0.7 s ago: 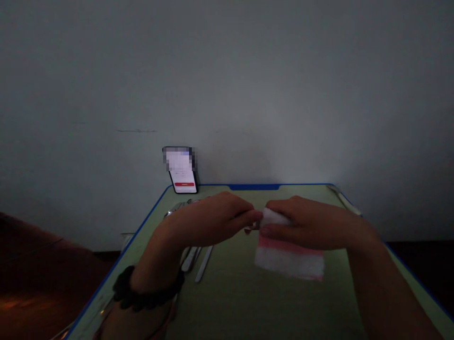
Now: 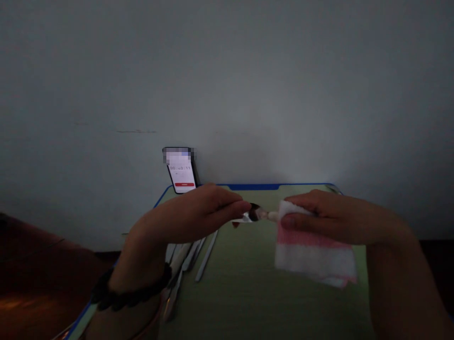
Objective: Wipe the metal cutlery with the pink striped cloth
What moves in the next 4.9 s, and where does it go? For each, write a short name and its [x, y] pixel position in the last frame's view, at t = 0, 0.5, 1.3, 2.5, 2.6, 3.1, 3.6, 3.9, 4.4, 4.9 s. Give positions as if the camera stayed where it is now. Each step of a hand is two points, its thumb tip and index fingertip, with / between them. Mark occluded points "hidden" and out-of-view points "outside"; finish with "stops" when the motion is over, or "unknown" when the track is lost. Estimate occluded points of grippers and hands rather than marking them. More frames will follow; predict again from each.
pink and white striped cloth: [312, 248] [304, 242] [275, 213] [271, 219] [268, 220] [286, 220] [285, 228] [287, 229] [289, 228] [283, 230]
white-handled fork: [267, 215] [264, 205] [256, 187] [255, 201] [254, 202] [262, 199] [260, 205] [263, 205] stops
left hand: [251, 207]/[242, 228] [252, 205]/[251, 205] [241, 185]/[242, 179] [249, 205]/[256, 199] [248, 208]/[254, 199] [236, 203]/[243, 189] [253, 206]/[252, 201] [257, 204]/[259, 202] [251, 201]/[258, 199] [260, 209]/[264, 211]
right hand: [283, 223]/[295, 233] [277, 216]/[283, 223] [265, 192]/[266, 202] [262, 211]/[261, 209] [261, 214]/[261, 213] [275, 213]/[278, 214] [269, 212]/[275, 220] [270, 213]/[277, 221] [273, 215]/[270, 220] [266, 223]/[271, 221]

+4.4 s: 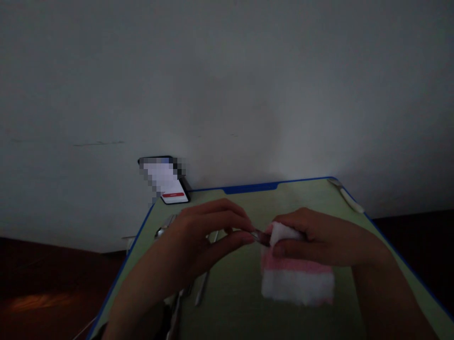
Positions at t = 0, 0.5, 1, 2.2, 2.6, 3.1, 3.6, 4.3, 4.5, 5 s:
pink and white striped cloth: [295, 268] [287, 268] [289, 264] [301, 257] [293, 256] [297, 263] [279, 212] [274, 236] [275, 235] [283, 241]
white-handled fork: [263, 238] [263, 240] [258, 233] [267, 230] [261, 235] [266, 240] [259, 215] [256, 232] [256, 232] [255, 227]
left hand: [248, 241]/[256, 236] [259, 250]/[264, 250] [220, 214]/[223, 217] [243, 250]/[245, 247] [246, 250]/[246, 239] [252, 248]/[256, 237] [246, 228]/[256, 214] [258, 243]/[255, 234] [260, 245]/[255, 233] [250, 240]/[249, 221]
right hand: [275, 255]/[271, 249] [267, 264]/[272, 250] [269, 248]/[273, 248] [281, 244]/[278, 238] [276, 253]/[271, 236] [281, 261]/[273, 244] [278, 222]/[271, 213] [270, 243]/[266, 234] [270, 245]/[267, 235] [273, 240]/[266, 228]

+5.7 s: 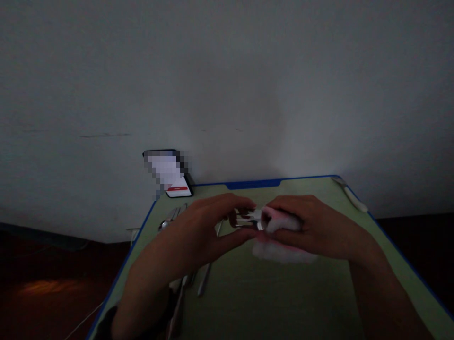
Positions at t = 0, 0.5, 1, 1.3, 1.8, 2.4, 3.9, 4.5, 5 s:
pink and white striped cloth: [281, 240] [281, 242] [279, 242] [282, 238] [280, 246] [285, 257] [290, 257] [288, 255] [292, 257]
left hand: [252, 235]/[254, 211] [248, 233]/[250, 210] [253, 235]/[251, 212] [249, 235]/[252, 211] [254, 234]/[253, 235] [233, 219]/[230, 225] [253, 236]/[251, 231] [254, 231]/[247, 239] [254, 233]/[246, 239]
right hand: [270, 236]/[265, 222] [270, 238]/[267, 227] [267, 243]/[268, 229] [272, 241]/[267, 227] [269, 235]/[268, 235] [269, 246]/[277, 243] [270, 248]/[277, 240] [268, 246]/[271, 237] [271, 243]/[278, 242]

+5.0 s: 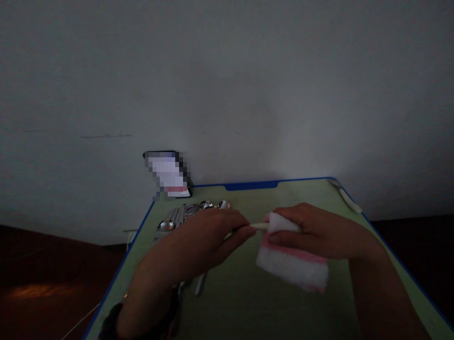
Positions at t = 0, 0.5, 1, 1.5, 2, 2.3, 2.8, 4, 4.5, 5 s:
left hand: [254, 233]/[246, 239] [252, 233]/[252, 231] [260, 241]/[254, 241] [246, 244]/[244, 236] [257, 235]/[258, 237] [252, 232]/[254, 236] [249, 233]/[251, 234] [248, 233]/[252, 235] [249, 232]/[250, 235] [247, 221]/[251, 219]
right hand: [271, 243]/[277, 242] [273, 248]/[278, 240] [274, 250]/[279, 243] [277, 251]/[280, 242] [270, 251]/[275, 246] [270, 250]/[276, 245] [270, 248]/[279, 245] stops

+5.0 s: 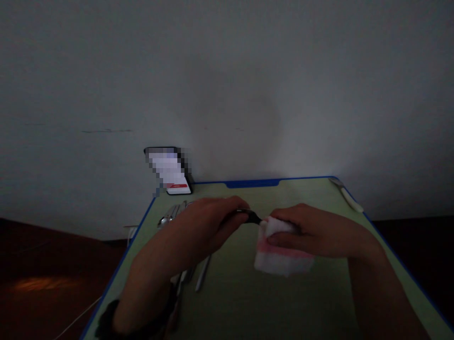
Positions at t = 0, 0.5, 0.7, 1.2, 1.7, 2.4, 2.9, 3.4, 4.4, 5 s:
pink and white striped cloth: [282, 250] [282, 238] [269, 243] [280, 241] [260, 229] [284, 163] [290, 179] [282, 184] [267, 195] [267, 213]
white-handled fork: [259, 221] [257, 203] [250, 211] [241, 206] [237, 181] [220, 169] [255, 186] [257, 194] [243, 203] [239, 217]
left hand: [246, 218]/[250, 216] [231, 193]/[230, 192] [242, 208]/[238, 213] [217, 193]/[218, 200] [244, 190]/[247, 187] [220, 174]/[231, 186] [253, 204]/[252, 214] [259, 206]/[263, 200] [242, 218]/[245, 220] [241, 231]/[242, 233]
right hand: [272, 243]/[276, 241] [271, 226]/[276, 228] [257, 228]/[264, 231] [273, 231]/[266, 224] [267, 215]/[250, 198] [312, 160]/[293, 146] [303, 167]/[293, 162] unknown

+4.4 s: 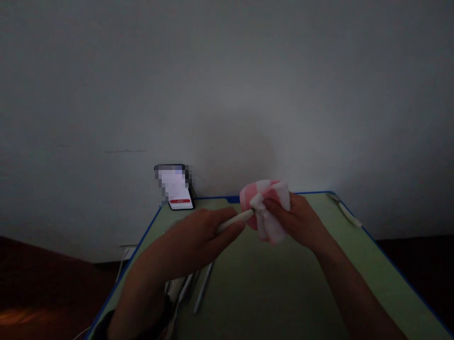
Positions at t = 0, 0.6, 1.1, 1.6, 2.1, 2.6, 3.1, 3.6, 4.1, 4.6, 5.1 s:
pink and white striped cloth: [266, 208] [266, 224] [281, 226] [270, 231] [278, 260] [279, 207] [275, 235] [262, 219] [304, 202] [265, 205] [259, 208]
white-handled fork: [245, 215] [241, 228] [250, 219] [242, 221] [249, 238] [256, 216] [250, 230] [238, 219] [228, 218] [224, 227] [228, 223]
left hand: [244, 228]/[247, 231] [243, 239]/[243, 243] [236, 235]/[245, 226] [237, 235]/[218, 247] [252, 252]/[229, 256] [258, 225]/[249, 239] [246, 248]/[232, 249] [239, 234]/[217, 241] [210, 237]/[197, 261] [212, 251]/[233, 210] [228, 221]/[231, 232]
right hand: [266, 204]/[265, 211] [265, 215]/[263, 222] [278, 221]/[269, 216] [272, 219]/[261, 214] [273, 246]/[270, 251] [292, 193]/[278, 199] [272, 230]/[274, 227] [263, 212]/[260, 213] [320, 184]/[303, 179] [284, 184]/[265, 182] [275, 196]/[263, 190]

